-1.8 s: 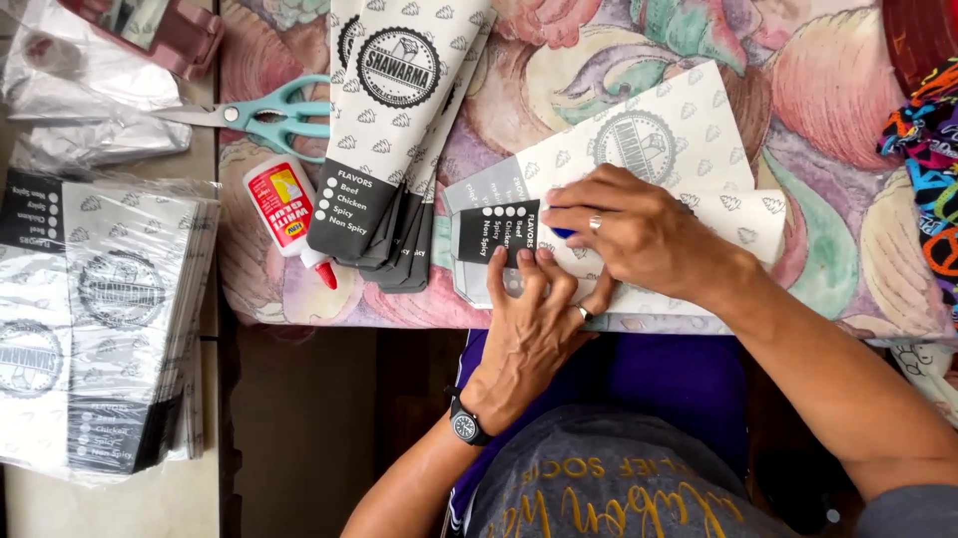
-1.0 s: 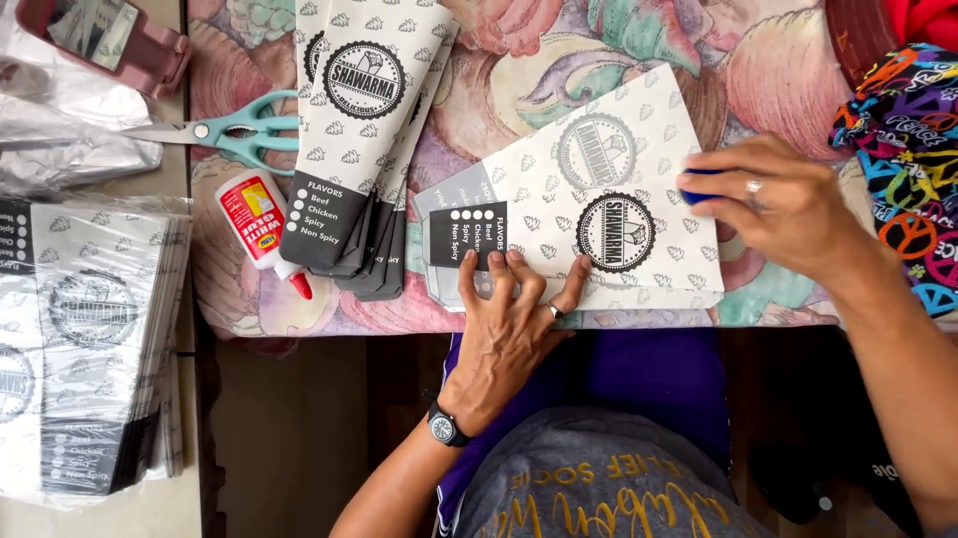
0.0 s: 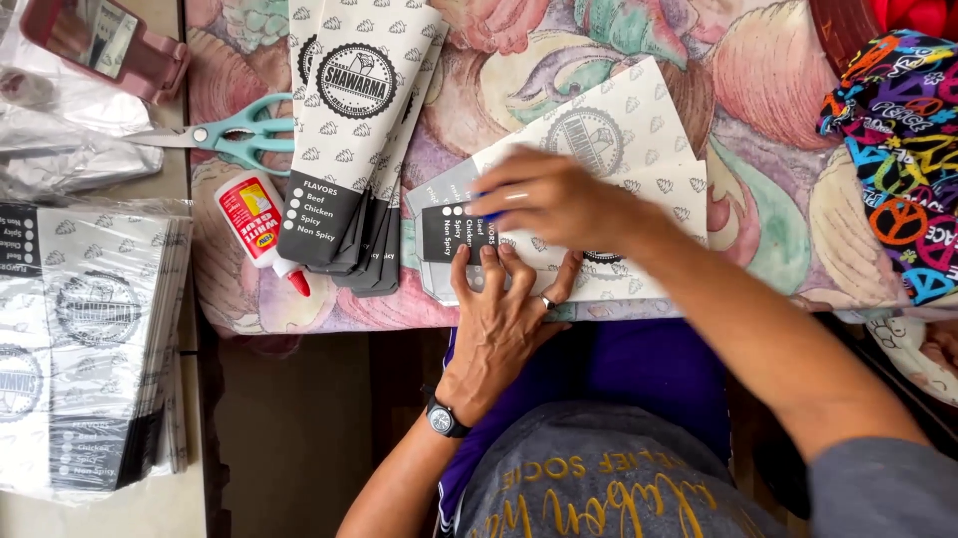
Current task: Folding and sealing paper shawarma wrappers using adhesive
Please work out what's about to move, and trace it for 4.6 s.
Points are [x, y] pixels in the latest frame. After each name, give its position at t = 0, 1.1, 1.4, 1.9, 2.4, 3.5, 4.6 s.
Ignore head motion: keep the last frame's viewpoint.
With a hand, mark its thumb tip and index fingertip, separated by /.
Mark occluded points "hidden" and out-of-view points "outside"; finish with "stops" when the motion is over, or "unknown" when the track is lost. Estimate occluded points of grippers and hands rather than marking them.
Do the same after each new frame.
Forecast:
blue bottle cap: [491, 209] [759, 185] [760, 184] [760, 182] [760, 184] [763, 181] [755, 183]
printed paper shawarma wrapper: [569, 226] [564, 245] [523, 249] [523, 247] [526, 244] [335, 130] [336, 134]
printed paper shawarma wrapper: [569, 173] [569, 173] [569, 173] [569, 173] [569, 173] [569, 173] [571, 204]
left hand: [562, 324]/[573, 260] [510, 220]/[517, 212] [519, 257]/[482, 256] [506, 283]/[519, 271] [500, 273]/[518, 272] [377, 180]/[312, 123] [462, 306]/[441, 249]
right hand: [490, 227]/[478, 218] [744, 191]/[757, 168] [744, 192]/[756, 168] [744, 191]/[756, 167] [745, 191]/[756, 167] [745, 191]/[766, 164] [671, 295]/[696, 254]

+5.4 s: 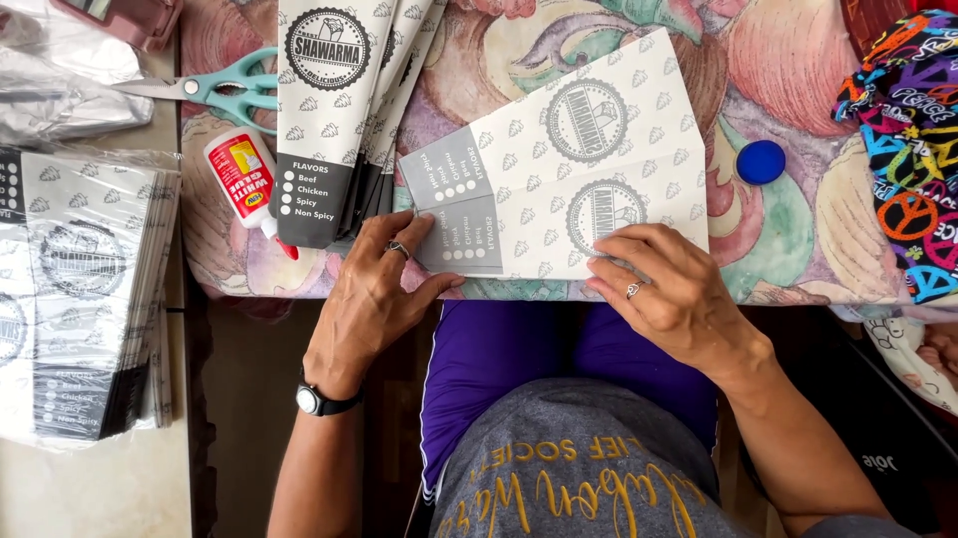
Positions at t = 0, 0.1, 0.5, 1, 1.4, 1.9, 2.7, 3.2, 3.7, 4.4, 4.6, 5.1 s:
left hand: [455, 278]/[427, 218] [454, 280]/[428, 218] [454, 282]/[427, 217] [474, 278]/[426, 218] [496, 268]/[486, 263] [488, 267]/[484, 261] [452, 254]/[427, 260] [455, 251]/[432, 257] [452, 248]/[419, 261] [479, 295]/[489, 259] [512, 306]/[520, 260] [510, 298]/[539, 261]
right hand: [589, 268]/[600, 264] [593, 263]/[599, 262] [593, 266]/[597, 263] [595, 256]/[602, 261] [598, 263]/[597, 265] [521, 266]/[523, 269] [520, 254]/[533, 260] [524, 250]/[533, 256] [528, 250]/[532, 257] [552, 256]/[559, 261] [573, 253]/[578, 262] [573, 254]/[583, 257]

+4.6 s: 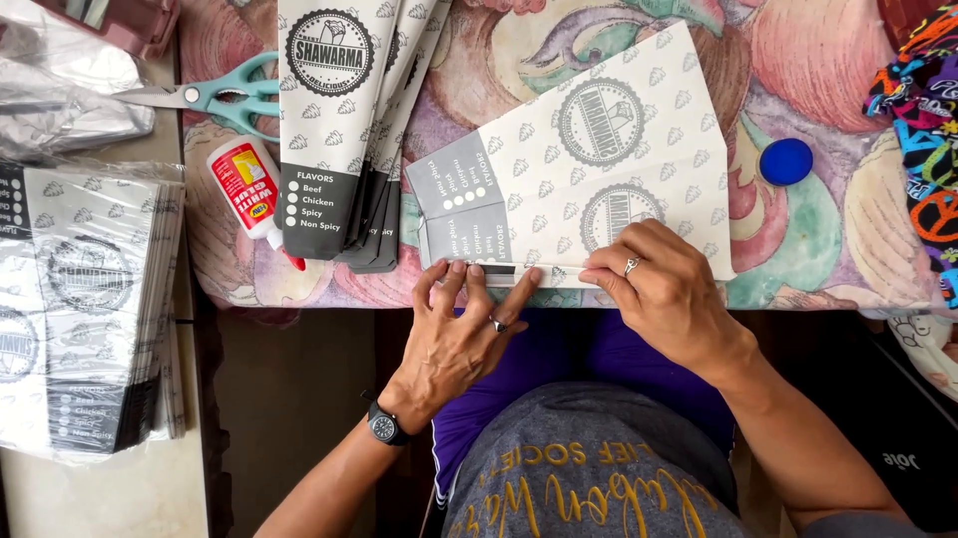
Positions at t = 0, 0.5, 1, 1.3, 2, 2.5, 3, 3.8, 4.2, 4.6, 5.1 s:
blue bottle cap: [786, 161] [786, 161] [786, 161] [786, 161] [786, 161] [786, 161] [786, 161] [699, 277] [610, 281] hidden hidden
left hand: [523, 317]/[532, 270] [521, 308]/[551, 271] [498, 298]/[582, 267] [487, 301]/[586, 266] [486, 303]/[586, 269] [469, 295]/[586, 271] [483, 296]/[588, 270] [486, 286]/[590, 272] [487, 302]/[585, 268] [484, 287]/[588, 270] [495, 290]/[587, 272]
right hand: [586, 262]/[591, 272] [586, 263]/[596, 266] [630, 264]/[628, 271] [627, 267]/[633, 268] [666, 261]/[679, 263] [692, 259]/[703, 259] [759, 219]/[764, 211] [680, 287]/[688, 269] [602, 291]/[611, 273] [933, 137]/outside [614, 295]/[622, 271]

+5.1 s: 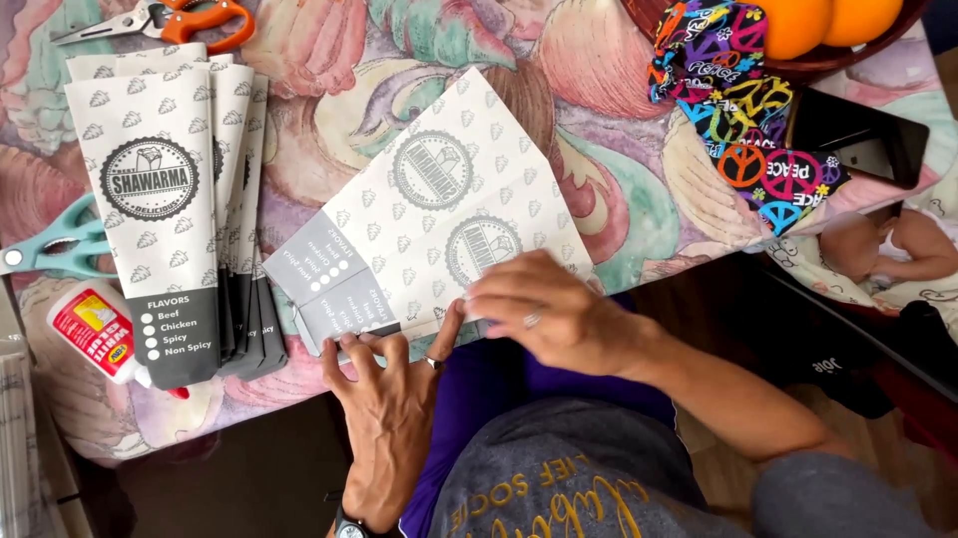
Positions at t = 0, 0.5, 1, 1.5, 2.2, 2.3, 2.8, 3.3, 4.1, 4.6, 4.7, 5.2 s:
blue bottle cap: hidden hidden [567, 277] [568, 272] [483, 314] [485, 315] [487, 314] [488, 313] [490, 310] [487, 308] [486, 307] [485, 277]
left hand: [387, 351]/[457, 310] [377, 368]/[458, 305] [410, 337]/[463, 302] [406, 336]/[463, 304] [410, 340]/[458, 304] [402, 343]/[459, 305] [397, 342]/[460, 303] [399, 340]/[460, 303] [398, 342]/[460, 305] [404, 343]/[458, 304] [399, 343]/[458, 304] [408, 342]/[457, 304]
right hand: [485, 324]/[477, 302] [505, 313]/[502, 294] [550, 286]/[549, 269] [556, 289]/[550, 266] [480, 330]/[465, 307] [482, 331]/[467, 307] [485, 331]/[469, 308] [484, 332]/[470, 308] [483, 332]/[469, 300] [477, 331]/[464, 297] [477, 329]/[464, 297] [509, 288]/[505, 241]

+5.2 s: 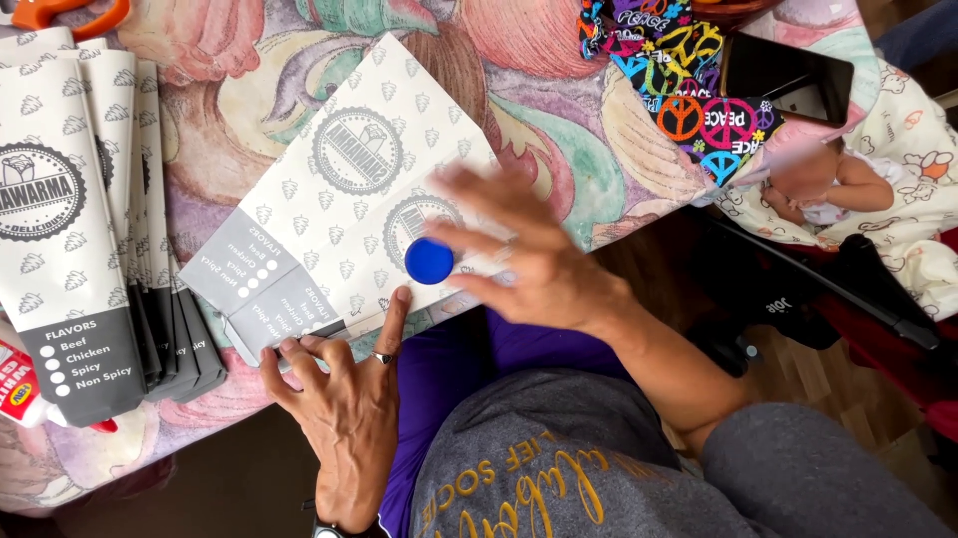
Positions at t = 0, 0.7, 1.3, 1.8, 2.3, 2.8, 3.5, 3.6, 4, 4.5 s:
blue bottle cap: [430, 260] [430, 260] [430, 260] [451, 278] [418, 293] [368, 316] [327, 332] [328, 331] [266, 348] hidden
left hand: [356, 339]/[402, 292] [347, 346]/[398, 295] [330, 354]/[398, 294] [336, 352]/[392, 297] [342, 355]/[380, 296] [375, 341]/[333, 314] [376, 342]/[333, 318] [373, 338]/[339, 318] [309, 350]/[297, 344] [322, 343]/[301, 340]
right hand: [454, 270]/[441, 221] [855, 161]/[930, 176] [491, 276]/[486, 235] [446, 297]/[439, 280] [417, 315]/[409, 301] [363, 338]/[353, 326] [413, 326]/[412, 301] [440, 308]/[436, 286] [448, 297]/[444, 281] [446, 296]/[442, 280]

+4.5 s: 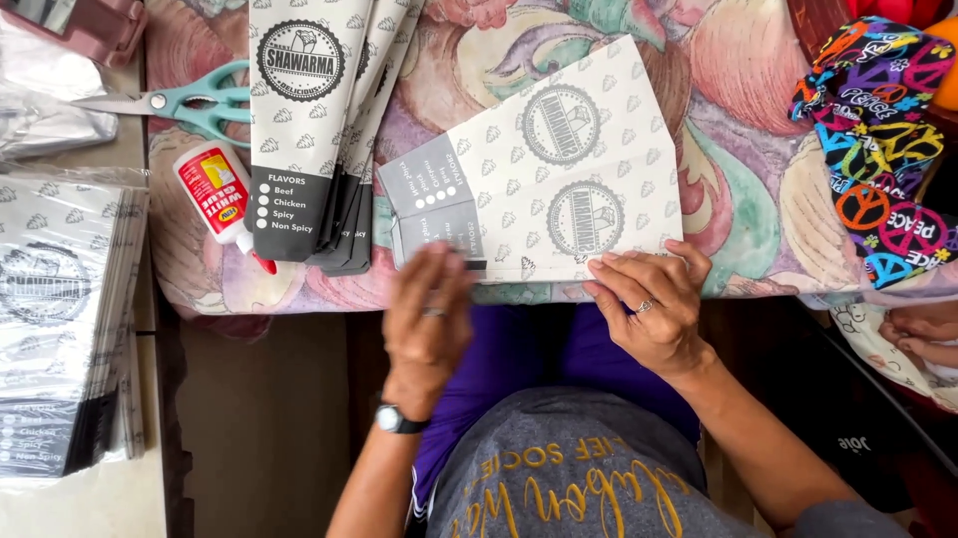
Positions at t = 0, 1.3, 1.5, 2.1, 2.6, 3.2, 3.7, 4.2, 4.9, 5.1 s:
printed paper shawarma wrapper: [543, 181] [545, 180] [545, 180] [543, 182] [536, 167] [536, 164] [537, 186] [540, 206] [549, 204] [547, 197]
left hand: [473, 273]/[463, 261] [418, 267]/[437, 256] [430, 261]/[431, 265] [501, 302]/[512, 282] [530, 295]/[526, 269] [543, 284]/[517, 243] [545, 283]/[519, 243] [519, 280]/[517, 261] [485, 250]/[492, 247] [480, 248]/[491, 242]
right hand: [586, 280]/[592, 263] [586, 278]/[592, 262] [587, 272]/[590, 259] [590, 256]/[585, 257] [585, 239]/[580, 244] [527, 88]/[526, 76] [550, 178]/[547, 176] [535, 248]/[535, 249] [565, 250]/[558, 247] [594, 249]/[586, 244]

